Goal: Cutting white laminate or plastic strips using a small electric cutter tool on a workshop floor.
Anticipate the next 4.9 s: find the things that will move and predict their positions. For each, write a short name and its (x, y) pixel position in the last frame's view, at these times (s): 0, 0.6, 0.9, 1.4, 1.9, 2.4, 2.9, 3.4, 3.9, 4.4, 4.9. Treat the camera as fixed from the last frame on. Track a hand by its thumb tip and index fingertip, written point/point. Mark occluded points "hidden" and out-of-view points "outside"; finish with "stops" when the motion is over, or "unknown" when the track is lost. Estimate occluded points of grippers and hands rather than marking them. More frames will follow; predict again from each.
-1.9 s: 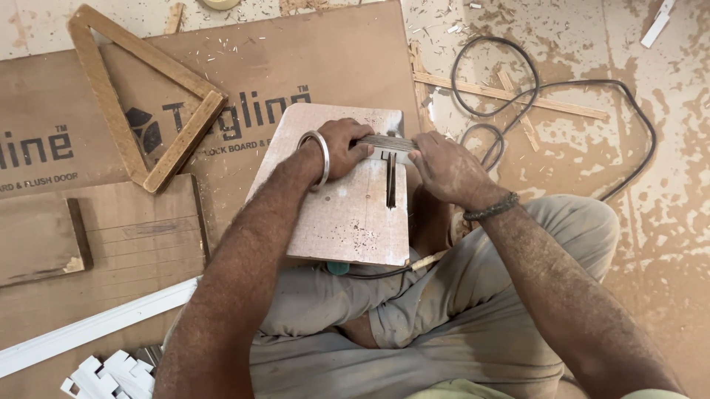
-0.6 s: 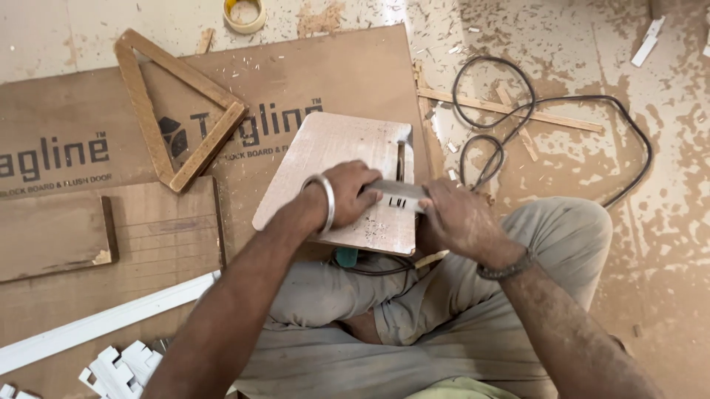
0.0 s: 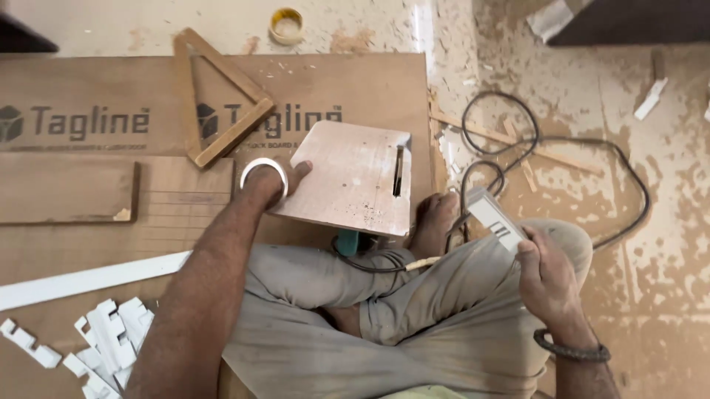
stack of white laminate strips: (497, 223) (478, 215) (402, 175) (313, 127) (310, 136) (313, 142) (317, 145) (318, 149) (321, 159) (315, 147) (315, 146)
small electric cutter with wooden tabletop: (347, 180) (294, 202) (294, 215) (264, 178) stops
left hand: (310, 164)/(285, 175) (247, 208)/(226, 220) (249, 184)/(234, 184) (293, 131)/(282, 113) (298, 143)/(296, 138) (302, 149)/(299, 144) (305, 153)/(302, 149) (307, 156)/(305, 152) (308, 167)/(305, 165) (302, 155)/(300, 151) (304, 154)/(301, 147)
right hand: (524, 240)/(519, 227) (510, 233)/(501, 214) (432, 180)/(428, 168) (334, 119)/(338, 116) (330, 130)/(330, 121) (333, 136)/(334, 128) (335, 140)/(336, 133) (338, 143)/(339, 137) (341, 153)/(342, 148) (334, 144)/(337, 138) (333, 139)/(336, 134)

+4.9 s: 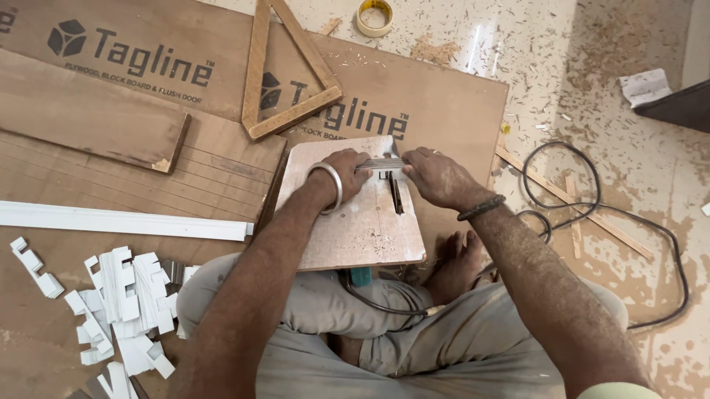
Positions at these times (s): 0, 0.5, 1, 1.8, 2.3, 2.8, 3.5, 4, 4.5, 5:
stack of white laminate strips: (384, 167) (387, 179) (385, 166) (385, 162) (388, 165) (390, 168) (403, 178) (411, 193) (402, 173) (398, 169)
left hand: (370, 173)/(367, 163) (371, 184)/(366, 177) (370, 170)/(367, 163) (371, 167)/(368, 159) (374, 170)/(372, 162) (377, 173)/(375, 164) (389, 181)/(383, 177) (393, 194)/(385, 189) (387, 177)/(383, 169) (382, 172)/(379, 164)
right hand: (406, 167)/(408, 160) (410, 179)/(411, 173) (407, 168)/(408, 161) (407, 166)/(408, 157) (410, 167)/(411, 160) (413, 172)/(414, 163) (427, 180)/(427, 173) (435, 197)/(435, 187) (426, 177)/(426, 169) (420, 175)/(421, 168)

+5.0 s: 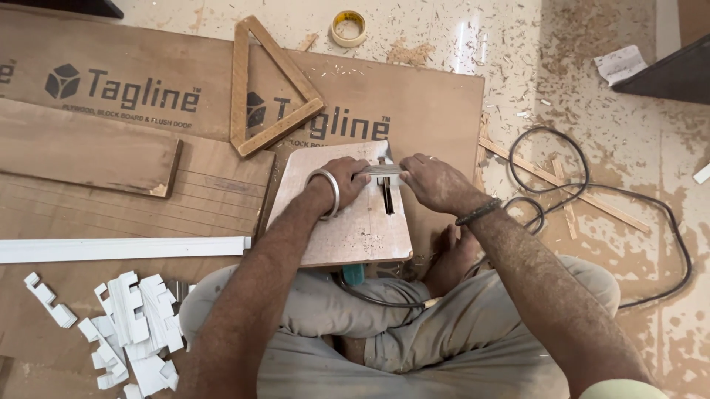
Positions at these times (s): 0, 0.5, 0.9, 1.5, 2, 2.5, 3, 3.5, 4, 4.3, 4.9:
right hand: (404, 176)/(405, 169) (407, 182)/(409, 175) (404, 180)/(406, 174) (399, 174)/(403, 168) (404, 179)/(406, 174) (408, 175)/(410, 172) (410, 183)/(411, 175) (397, 164)/(399, 156) (396, 165)/(398, 159) (399, 172)/(401, 167) (404, 174)/(405, 168)

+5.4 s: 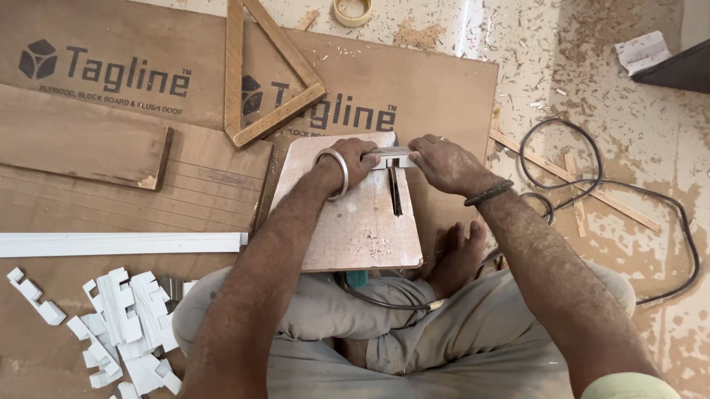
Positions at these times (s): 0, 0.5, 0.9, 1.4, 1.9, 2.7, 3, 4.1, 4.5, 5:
stack of white laminate strips: (392, 156) (394, 165) (395, 168) (398, 173) (407, 206) (400, 160) (399, 164) stops
left hand: (377, 159)/(373, 162) (379, 167)/(375, 164) (380, 171)/(375, 165) (381, 176)/(377, 172) (385, 210)/(381, 201) (382, 162)/(380, 155) (382, 167)/(379, 160) stops
right hand: (414, 155)/(415, 149) (416, 166)/(416, 157) (416, 170)/(418, 162) (420, 176)/(420, 169) (429, 211)/(431, 198) (421, 163)/(422, 156) (420, 166)/(422, 160) stops

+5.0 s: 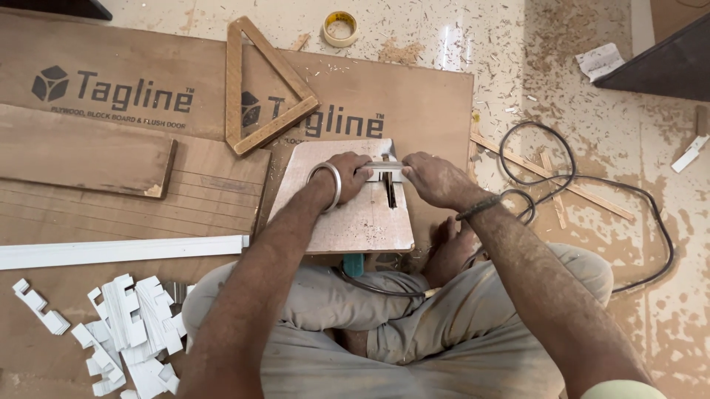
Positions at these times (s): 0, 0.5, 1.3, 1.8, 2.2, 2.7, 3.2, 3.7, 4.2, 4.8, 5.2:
stack of white laminate strips: (385, 170) (386, 173) (390, 174) (390, 174) (393, 176) (397, 178) (397, 180) (395, 180) (392, 173) (390, 163) (391, 165)
left hand: (371, 172)/(368, 168) (371, 171)/(370, 170) (373, 172)/(370, 172) (375, 171)/(369, 170) (375, 173)/(375, 172) (382, 176)/(381, 175) (381, 183)/(379, 179) (379, 185)/(378, 175) (378, 176)/(375, 169) (374, 166)/(368, 163) (375, 167)/(370, 165)
right hand: (406, 170)/(408, 167) (407, 167)/(408, 169) (409, 167)/(413, 174) (410, 166)/(418, 177) (412, 170)/(412, 170) (418, 175)/(420, 174) (418, 183)/(420, 176) (417, 184)/(420, 178) (413, 175)/(415, 169) (408, 166)/(409, 158) (409, 166)/(410, 160)

